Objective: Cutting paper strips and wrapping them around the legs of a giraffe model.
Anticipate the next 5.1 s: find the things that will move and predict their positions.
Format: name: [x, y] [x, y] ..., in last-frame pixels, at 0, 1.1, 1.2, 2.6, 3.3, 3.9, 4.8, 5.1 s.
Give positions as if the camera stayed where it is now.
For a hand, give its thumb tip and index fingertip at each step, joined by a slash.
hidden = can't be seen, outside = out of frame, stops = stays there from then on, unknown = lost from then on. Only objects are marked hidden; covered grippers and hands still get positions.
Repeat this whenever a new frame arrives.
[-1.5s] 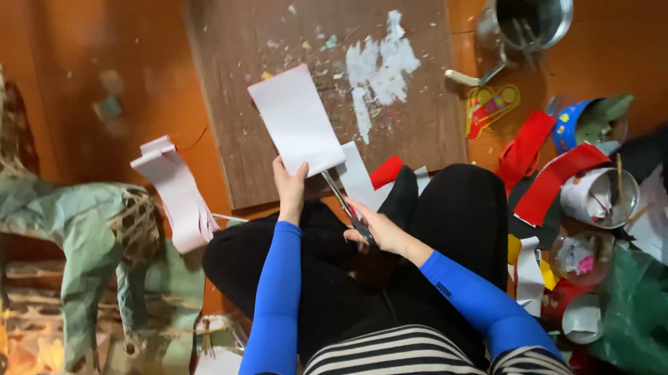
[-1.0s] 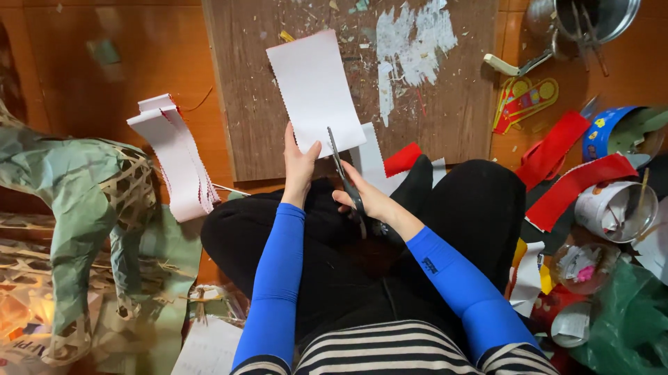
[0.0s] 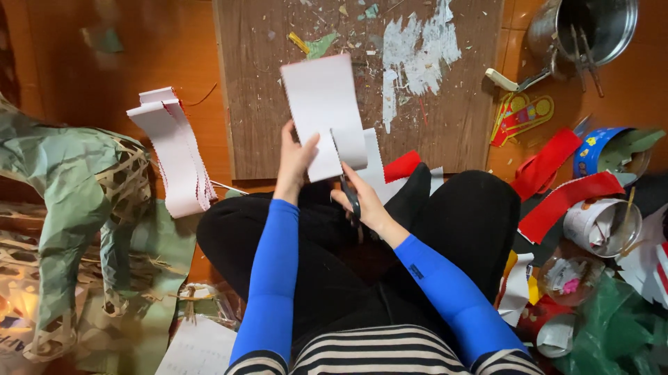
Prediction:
scissors: [348, 187] [340, 165] [342, 156] [337, 132] [521, 234] [520, 208] [524, 231] [524, 231]
white paper sheet with zigzag edges: [324, 115] [331, 134] [330, 135] [337, 139] [354, 163] stops
stack of white paper strips: [172, 153] [172, 153] [172, 153] [172, 153] [184, 162] [195, 162] [295, 181] [300, 177]
left hand: [318, 133]/[291, 120] [324, 150]/[300, 113] [323, 154]/[299, 115] [336, 153]/[310, 115] [208, 170]/[171, 159] [208, 177]/[182, 169] [293, 170]/[286, 161] [295, 166]/[288, 159]
right hand: [330, 196]/[342, 164] [321, 170]/[335, 142] [327, 164]/[334, 137] [324, 121]/[338, 100] [521, 255]/[530, 222] [511, 217]/[513, 209] [345, 211]/[332, 186] [350, 200]/[340, 184]

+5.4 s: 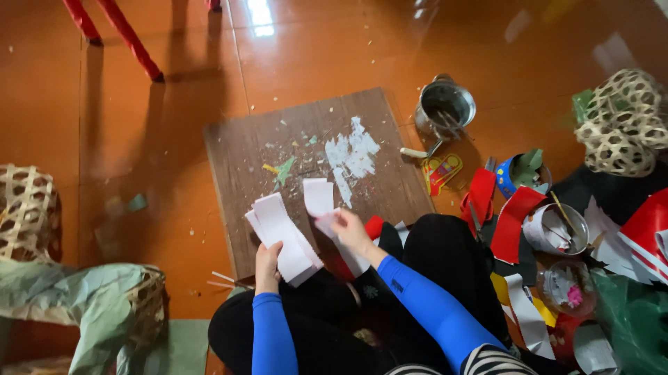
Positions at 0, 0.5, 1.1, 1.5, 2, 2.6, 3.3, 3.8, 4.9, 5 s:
white paper sheet with zigzag edges: [329, 219] [288, 214] hidden hidden hidden hidden hidden hidden hidden hidden
stack of white paper strips: [283, 237] [276, 225] [259, 220] [272, 240] [450, 178] [458, 132] stops
woven giraffe model covered in green paper: [78, 297] [78, 297] [78, 297] [78, 297] [78, 297] [78, 297] [78, 297] [38, 260] [236, 118] [236, 118]
left hand: [280, 239]/[272, 236] [270, 223]/[272, 226] [260, 227]/[254, 230] [247, 223]/[241, 223] [259, 228]/[259, 230] [264, 224]/[269, 230] [126, 319]/[115, 316] [52, 366]/outside [357, 234]/[349, 227] [361, 228]/[346, 229]
right hand: [327, 226]/[325, 217] [300, 244]/[290, 236] [265, 229]/[281, 213] [270, 253]/[270, 242] [456, 196]/[452, 190] [448, 150]/[446, 133] [431, 181]/[430, 177] [423, 171]/[421, 167] [449, 214]/[455, 209] [453, 233]/[464, 223]

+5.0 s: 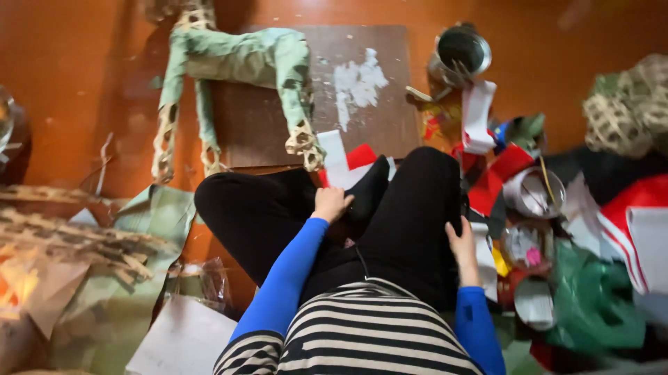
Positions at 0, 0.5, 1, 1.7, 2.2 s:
left hand: [354, 198]/[340, 196] [353, 205]/[343, 207] [337, 227]/[348, 210] [306, 242]/[332, 210] [310, 241]/[334, 209]
right hand: [447, 221]/[462, 214] [411, 207]/[385, 195] [394, 160]/[393, 158] [458, 211]/[463, 210] [461, 210]/[483, 208]

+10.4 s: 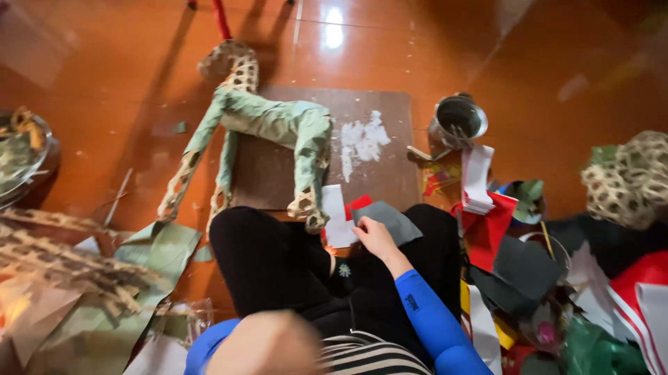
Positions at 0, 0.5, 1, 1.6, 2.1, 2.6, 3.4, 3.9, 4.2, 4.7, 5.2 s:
woven giraffe model covered in green paper: [271, 120] [271, 120] [271, 120] [271, 120] [271, 120] [271, 120] [289, 126] [288, 135] [283, 139] [282, 140] [277, 143]
dark gray paper piece: [388, 222] [383, 227] [355, 234] [318, 248] [310, 227] [300, 228] [303, 208] [307, 214] [306, 217] [308, 224] [313, 227]
left hand: [341, 373]/[344, 345] [378, 351]/[422, 332] [336, 264]/[336, 259] [293, 249]/[287, 251] [284, 237]/[296, 242] [283, 235]/[296, 239] [310, 222]/[300, 227] [312, 217]/[291, 211] [318, 214]/[302, 204] [326, 218]/[307, 201] [324, 216]/[308, 203]
right hand: [354, 231]/[359, 231] [354, 231]/[359, 231] [346, 244]/[352, 243] [346, 242]/[353, 232] [338, 237]/[343, 237] [325, 261]/[321, 236] [316, 214]/[320, 215] [317, 221]/[321, 216] [316, 221]/[320, 214] [325, 221]/[323, 213] [321, 273]/[319, 259]

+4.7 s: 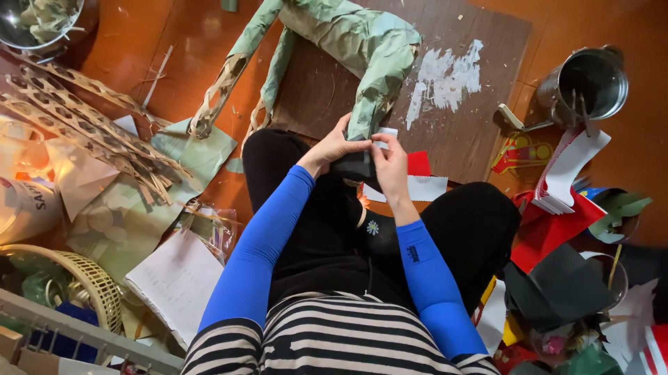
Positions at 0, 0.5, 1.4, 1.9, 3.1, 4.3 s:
woven giraffe model covered in green paper: [347, 33] [339, 32] [357, 14] [357, 13] [350, 13] [350, 13]
dark gray paper piece: [355, 162] [360, 163] [365, 151] [366, 149] [372, 141] [372, 141]
long white and red paper strip: hidden hidden hidden hidden [570, 149] [420, 209]
left hand: [376, 144]/[358, 111] [374, 139]/[357, 113] [345, 114]/[352, 127] [332, 97]/[341, 109] [297, 102]/[292, 96] [406, 230]/[430, 190]
right hand: [373, 147]/[373, 137] [354, 199]/[355, 181] [347, 118]/[378, 101] [332, 113]/[352, 96] [561, 162]/[591, 162] [467, 184]/[444, 163]

